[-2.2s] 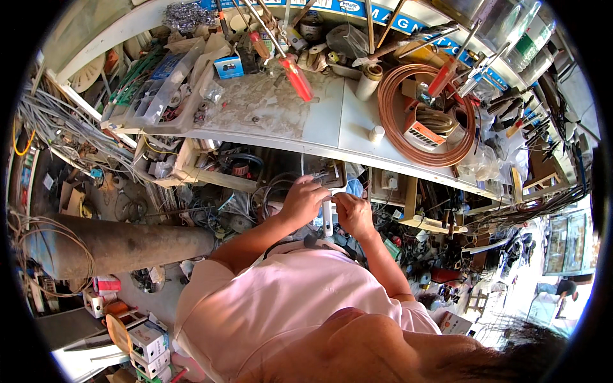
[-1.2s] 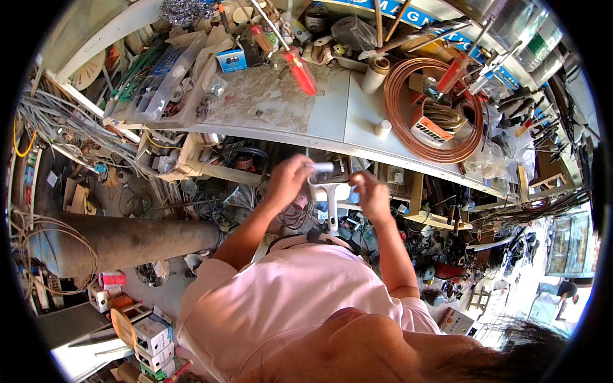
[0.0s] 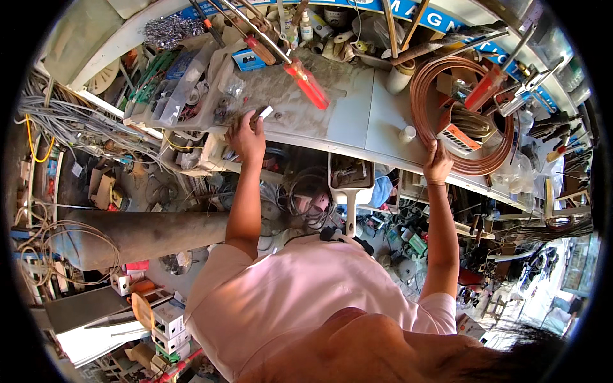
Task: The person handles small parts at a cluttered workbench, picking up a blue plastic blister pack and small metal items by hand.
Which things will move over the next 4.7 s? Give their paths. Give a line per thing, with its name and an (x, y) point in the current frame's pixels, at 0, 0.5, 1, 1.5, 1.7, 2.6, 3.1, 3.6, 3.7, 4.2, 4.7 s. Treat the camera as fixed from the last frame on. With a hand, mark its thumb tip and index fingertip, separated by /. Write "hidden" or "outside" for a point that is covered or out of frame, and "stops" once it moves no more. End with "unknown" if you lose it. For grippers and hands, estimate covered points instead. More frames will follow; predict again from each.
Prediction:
round metal fitting: hidden hidden hidden hidden hidden hidden hidden hidden (280, 101) (306, 112) (292, 123)
left hand: (262, 118)/(256, 114) (277, 117)/(277, 113) (280, 115)/(279, 114) (279, 116)/(278, 111) (279, 115)/(279, 111) (234, 99)/(233, 95) (234, 95)/(233, 90) (254, 93)/(259, 83) (276, 105)/(284, 92) (308, 119)/(310, 105) (299, 74)/(290, 74)

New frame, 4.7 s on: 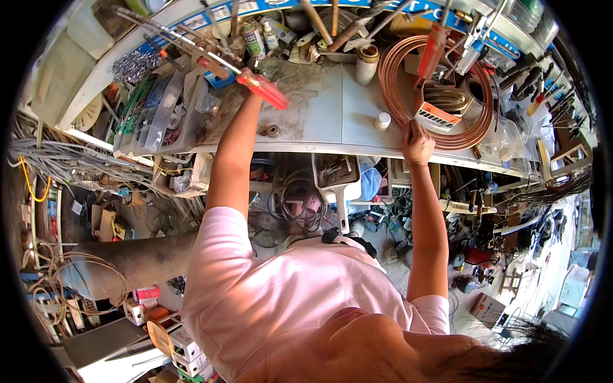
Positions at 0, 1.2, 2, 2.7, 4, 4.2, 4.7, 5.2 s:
small clear plastic bag of parts: (208, 104) (208, 104) (208, 104) (208, 104) (208, 104) (208, 104) (219, 102) (229, 104)
round metal fitting: (272, 131) (272, 131) (272, 131) (272, 129) (265, 178) (256, 181) (252, 205) (246, 203)
flat metal strip: hidden hidden (306, 93) hidden (268, 99) stops
left hand: (274, 82)/(265, 83) (259, 98)/(255, 93) (303, 85)/(299, 82) (280, 137)/(271, 128) (248, 166)/(254, 165) (240, 170)/(244, 170) (238, 194)/(240, 194) (233, 192)/(236, 192)
right hand: (408, 123)/(410, 124) (409, 124)/(412, 129) (409, 124)/(413, 130) (411, 124)/(413, 131) (258, 148)/(260, 143) (238, 134)/(238, 128) (212, 109)/(216, 89) (236, 95)/(230, 91)

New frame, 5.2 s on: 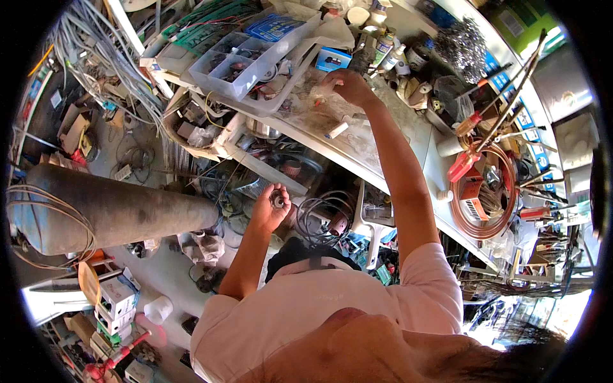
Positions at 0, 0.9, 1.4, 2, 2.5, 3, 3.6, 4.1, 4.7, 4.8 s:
white lighter: (337, 130) (337, 130) (337, 130) (337, 130) (337, 130) (337, 129) (297, 101) (347, 99) (267, 52) (281, 53)
small clear plastic bag of parts: (321, 93) (307, 83) (343, 90) (444, 150) (453, 161) stops
round metal fitting: (278, 200) (268, 211) (267, 208) (286, 201) (305, 209) (299, 214) (277, 216) (271, 211) (272, 214) (267, 214)
small white and black relay: hidden hidden hidden hidden hidden hidden hidden (337, 98) (247, 53) (229, 72)
left hand: (271, 183)/(277, 186) (260, 195)/(264, 197) (263, 192)/(265, 194) (286, 185)/(290, 188) (306, 192)/(309, 196) (296, 196)/(301, 200) (270, 199)/(275, 201) (264, 197)/(269, 201) (263, 200)/(268, 203) (260, 201)/(266, 205)
right hand: (331, 88)/(326, 80) (304, 72)/(306, 65) (346, 84)/(349, 80) (429, 138)/(433, 135) (460, 160)/(461, 157) (351, 130)/(347, 123) (288, 109)/(296, 96) (333, 95)/(334, 95) (246, 59)/(250, 47) (260, 56)/(267, 48)

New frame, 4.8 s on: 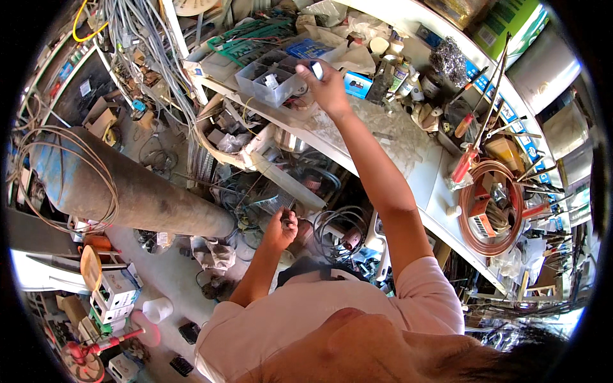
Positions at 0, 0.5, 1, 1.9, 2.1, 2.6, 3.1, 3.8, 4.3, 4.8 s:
white lighter: (317, 70) (377, 154) (441, 193) stops
round metal fitting: (286, 220) (292, 214) (300, 207) (334, 190) (330, 189) (309, 208) (311, 202) (320, 208) (336, 226) (311, 219)
flat metal strip: (383, 136) (383, 136) (383, 136) (367, 159) (339, 179) (315, 198) (320, 194) hidden hidden hidden
small dark metal pin: hidden hidden hidden hidden hidden (399, 106) (392, 113) (332, 207) (340, 220) (307, 213)
left hand: (281, 207)/(286, 211) (289, 199)/(294, 202) (300, 194)/(304, 198) (330, 172)/(339, 172) (323, 171)/(332, 171) (302, 192)/(309, 193) (304, 185)/(310, 183) (319, 192)/(330, 193) (337, 208)/(344, 213) (309, 201)/(315, 204)
right hand: (299, 72)/(304, 66) (380, 159)/(375, 158) (406, 156)/(409, 150) (364, 163)/(364, 159) (356, 159)/(356, 157) (389, 110)/(391, 108) (387, 115)/(388, 110) (340, 214)/(343, 201) (355, 227)/(357, 218) (418, 127)/(419, 120)

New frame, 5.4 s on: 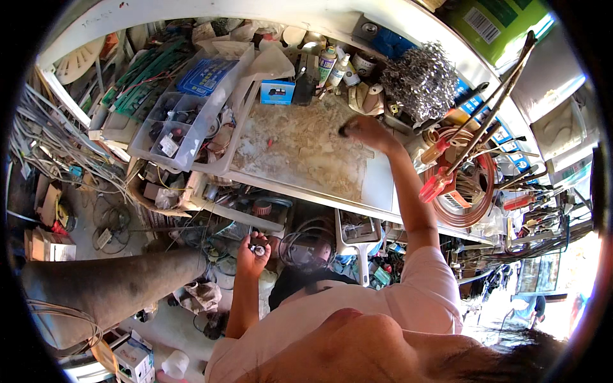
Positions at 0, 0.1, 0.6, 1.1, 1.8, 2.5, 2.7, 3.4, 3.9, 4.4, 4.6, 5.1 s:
round metal fitting: (259, 250) (258, 249) (260, 251) (260, 250) (282, 255) (281, 262) (284, 261) (313, 254) (307, 256) (326, 251) (326, 251) (325, 240)
small dark metal pin: (252, 246) (252, 245) (253, 247) (254, 246) (276, 251) (275, 259) (278, 257) (308, 247) (301, 251) (321, 246) (321, 247) (317, 237)
short dark pipe sleeve: (344, 131) (349, 160) (347, 173) stops
small dark metal clip: hidden hidden (322, 90) (345, 105) (357, 134) (346, 130) hidden hidden hidden hidden hidden hidden
small steel socket fitting: hidden hidden hidden hidden hidden hidden hidden hidden (524, 213) (527, 212) (507, 214) (365, 222)
left hand: (246, 234)/(253, 234) (246, 232)/(253, 233) (248, 233)/(255, 235) (249, 233)/(255, 234) (273, 235)/(281, 238) (270, 244)/(278, 246) (275, 242)/(282, 245) (308, 230)/(317, 235) (302, 234)/(310, 237) (319, 229)/(328, 231) (321, 228)/(328, 231) (314, 220)/(328, 216)
right hand: (350, 130)/(351, 127) (351, 154)/(353, 156) (332, 93)/(330, 80) (355, 102)/(345, 101) (355, 142)/(355, 124) (345, 131)/(352, 122) (355, 125)/(362, 118) (428, 172)/(427, 168) (521, 210)/(523, 212) (526, 205)/(525, 206) (513, 214)/(507, 211) (369, 230)/(365, 215)

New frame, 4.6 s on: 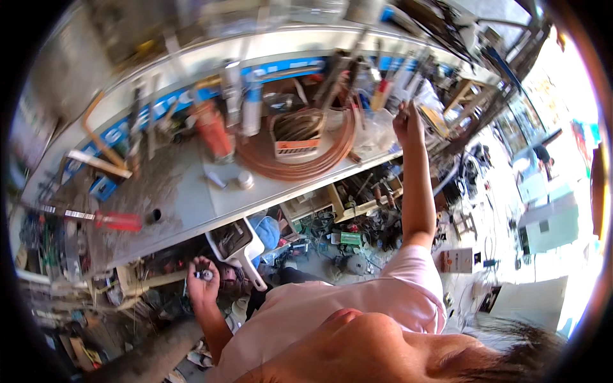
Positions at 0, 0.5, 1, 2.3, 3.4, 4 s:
round metal fitting: (207, 276) (197, 268) (180, 291) (171, 299) (205, 293) (189, 298)
small steel socket fitting: (403, 106) (183, 245) (186, 290) (178, 301) (215, 296) (199, 300)
left hand: (190, 259)/(195, 259) (179, 257)/(184, 248) (170, 282)/(172, 281) (163, 289)/(165, 289) (201, 279)/(204, 280) (181, 287)/(183, 286)
right hand: (410, 100)/(402, 102) (189, 250)/(179, 239) (143, 239)/(139, 230) (162, 206)/(154, 196) (336, 274)/(335, 279) (258, 220)/(256, 214)

